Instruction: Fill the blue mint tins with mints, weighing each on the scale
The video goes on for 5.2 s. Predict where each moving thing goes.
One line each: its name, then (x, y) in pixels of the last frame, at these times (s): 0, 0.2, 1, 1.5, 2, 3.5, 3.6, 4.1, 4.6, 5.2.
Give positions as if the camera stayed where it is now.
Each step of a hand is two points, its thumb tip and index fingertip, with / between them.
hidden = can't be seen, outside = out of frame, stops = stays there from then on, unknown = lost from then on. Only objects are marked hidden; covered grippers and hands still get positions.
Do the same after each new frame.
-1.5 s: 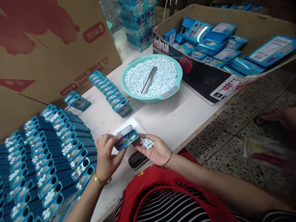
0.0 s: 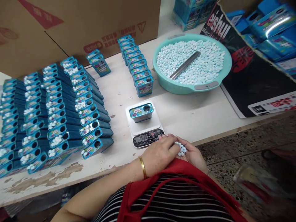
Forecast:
blue mint tin: (142, 113) (142, 113) (138, 108) (140, 114) (141, 112) (141, 112) (141, 112) (141, 112) (141, 112) (141, 97)
handful of pale blue mints: (181, 149) (173, 142) (160, 125) (162, 126) (172, 137) (175, 142) (179, 149) (183, 156) (178, 151) (175, 142)
left hand: (177, 151)/(178, 151) (168, 143)/(171, 130) (140, 121)/(148, 118) (143, 118)/(141, 110) (163, 139)/(167, 129) (167, 138)/(172, 132) (176, 148)/(176, 145) (177, 152)/(175, 149) (170, 144)/(173, 142) (142, 102)/(143, 91)
right hand: (174, 138)/(170, 135) (169, 133)/(166, 130) (158, 117)/(155, 113) (162, 119)/(159, 115) (170, 129)/(165, 125) (172, 134)/(168, 131) (173, 137)/(170, 136) (177, 141)/(171, 139) (174, 140)/(169, 136) (173, 134)/(165, 131)

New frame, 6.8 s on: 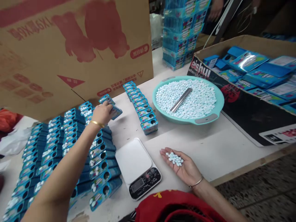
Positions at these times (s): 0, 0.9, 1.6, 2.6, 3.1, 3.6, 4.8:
blue mint tin: (114, 112) (130, 162) (130, 162) (126, 160) (129, 159) (130, 158) (128, 161)
handful of pale blue mints: (175, 159) (190, 216) (182, 208) (148, 172) (151, 173) (166, 171) (173, 173)
left hand: (114, 112)/(112, 113) (183, 220)/(184, 211) (177, 210)/(178, 207) (128, 171)/(135, 167) (131, 171)/(136, 166) (135, 163)/(128, 155) (133, 165)/(127, 153)
right hand: (172, 153)/(167, 149) (178, 194)/(173, 195) (168, 190)/(163, 190) (144, 160)/(139, 159) (146, 161)/(141, 159) (164, 162)/(158, 159) (171, 164)/(165, 160)

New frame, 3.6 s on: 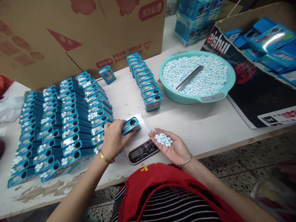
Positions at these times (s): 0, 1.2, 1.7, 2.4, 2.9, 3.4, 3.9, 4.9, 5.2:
blue mint tin: (130, 126) (129, 127) (132, 126) (132, 126) (133, 124) (156, 106) stops
blue mint tin: (107, 75) (107, 75) (107, 75) (107, 75) (107, 75) (107, 75) (108, 76) (131, 127) (131, 127)
handful of pale blue mints: (163, 139) (170, 142) (164, 142) (161, 138) (173, 135) (181, 134) (178, 131) (180, 153) (183, 157)
left hand: (135, 131)/(128, 124) (133, 132)/(128, 121) (158, 144)/(164, 141) (150, 140)/(155, 138) (137, 128)/(136, 118) (155, 103)/(155, 91) (110, 71)/(108, 70) (178, 158)/(177, 154) (180, 160)/(179, 158)
right hand: (162, 132)/(157, 129) (169, 135)/(163, 131) (161, 132)/(156, 129) (160, 129)/(154, 126) (173, 127)/(167, 123) (179, 128)/(176, 123) (177, 126)/(173, 121) (174, 144)/(168, 141) (175, 148)/(170, 142)

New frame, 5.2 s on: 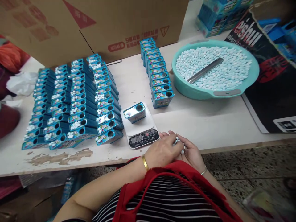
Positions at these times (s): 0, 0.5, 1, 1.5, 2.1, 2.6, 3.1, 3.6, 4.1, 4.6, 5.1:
blue mint tin: (135, 113) (135, 113) (135, 113) (163, 104) stops
blue mint tin: (109, 137) (109, 137) (109, 137) (109, 137) (109, 137) (128, 120) (135, 109) stops
handful of pale blue mints: (181, 146) (168, 137) (155, 133) (178, 134) (172, 137) (169, 139) (169, 136) (169, 136) (164, 135) (157, 130) (156, 130)
left hand: (178, 148)/(177, 146) (146, 128)/(147, 120) (139, 122)/(139, 116) (161, 109)/(163, 98) (117, 134)/(114, 128) (128, 127)/(126, 126) (133, 111)/(131, 102) (107, 113)/(108, 108) (126, 120)/(130, 111) (127, 116)/(130, 115) (140, 110)/(142, 111)
right hand: (174, 137)/(170, 131) (167, 131)/(163, 126) (154, 125)/(148, 123) (175, 127)/(171, 125) (170, 132)/(166, 127) (168, 132)/(162, 129) (168, 130)/(163, 126) (169, 129)/(162, 125) (164, 128)/(157, 125) (156, 123)/(150, 121) (154, 122)/(147, 119)

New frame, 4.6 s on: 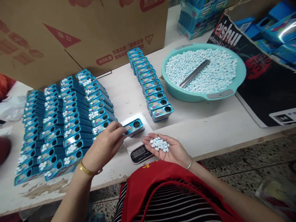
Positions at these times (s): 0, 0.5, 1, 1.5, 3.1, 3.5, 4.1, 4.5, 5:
blue mint tin: (133, 128) (133, 128) (133, 128) (133, 128) (133, 128) (114, 70) (119, 63) stops
blue mint tin: (105, 145) (105, 145) (105, 145) (105, 145) (105, 145) (105, 145) (105, 145) (109, 145) (130, 131)
handful of pale blue mints: (160, 144) (158, 144) (160, 142) (158, 136) (175, 155) (181, 141) (184, 137) (176, 147) (178, 153)
left hand: (125, 136)/(129, 133) (139, 128)/(141, 128) (154, 144)/(156, 143) (143, 131)/(145, 131) (145, 142)/(138, 126) (115, 73)/(113, 66) (113, 65)/(113, 57) (109, 152)/(109, 148) (130, 136)/(126, 138)
right hand: (157, 136)/(150, 135) (155, 135)/(148, 134) (156, 132)/(148, 127) (155, 126)/(146, 121) (173, 145)/(164, 142) (176, 136)/(172, 130) (181, 136)/(178, 126) (173, 141)/(166, 134) (175, 144)/(167, 140)

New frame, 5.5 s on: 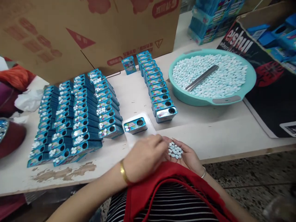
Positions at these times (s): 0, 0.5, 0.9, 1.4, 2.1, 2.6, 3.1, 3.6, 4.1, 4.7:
blue mint tin: (136, 125) (136, 125) (136, 125) (136, 125) (137, 122) (127, 72) (130, 68) stops
blue mint tin: (111, 131) (111, 131) (111, 131) (111, 131) (111, 131) (111, 131) (111, 131) (112, 131) (140, 124) (136, 125)
handful of pale blue mints: (175, 150) (183, 156) (172, 151) (167, 146) (162, 140) (174, 135) (177, 135) (174, 149) (176, 149) (175, 146)
left hand: (165, 149)/(164, 144) (181, 160)/(179, 158) (131, 138)/(133, 129) (138, 125)/(138, 123) (142, 128)/(141, 119) (127, 73)/(127, 68) unknown
right hand: (171, 141)/(164, 138) (175, 147)/(167, 141) (170, 144)/(163, 140) (165, 139)/(157, 135) (160, 132)/(151, 128) (170, 129)/(166, 124) (172, 132)/(169, 124) (170, 140)/(162, 135) (173, 141)/(165, 136) (173, 138)/(165, 133)

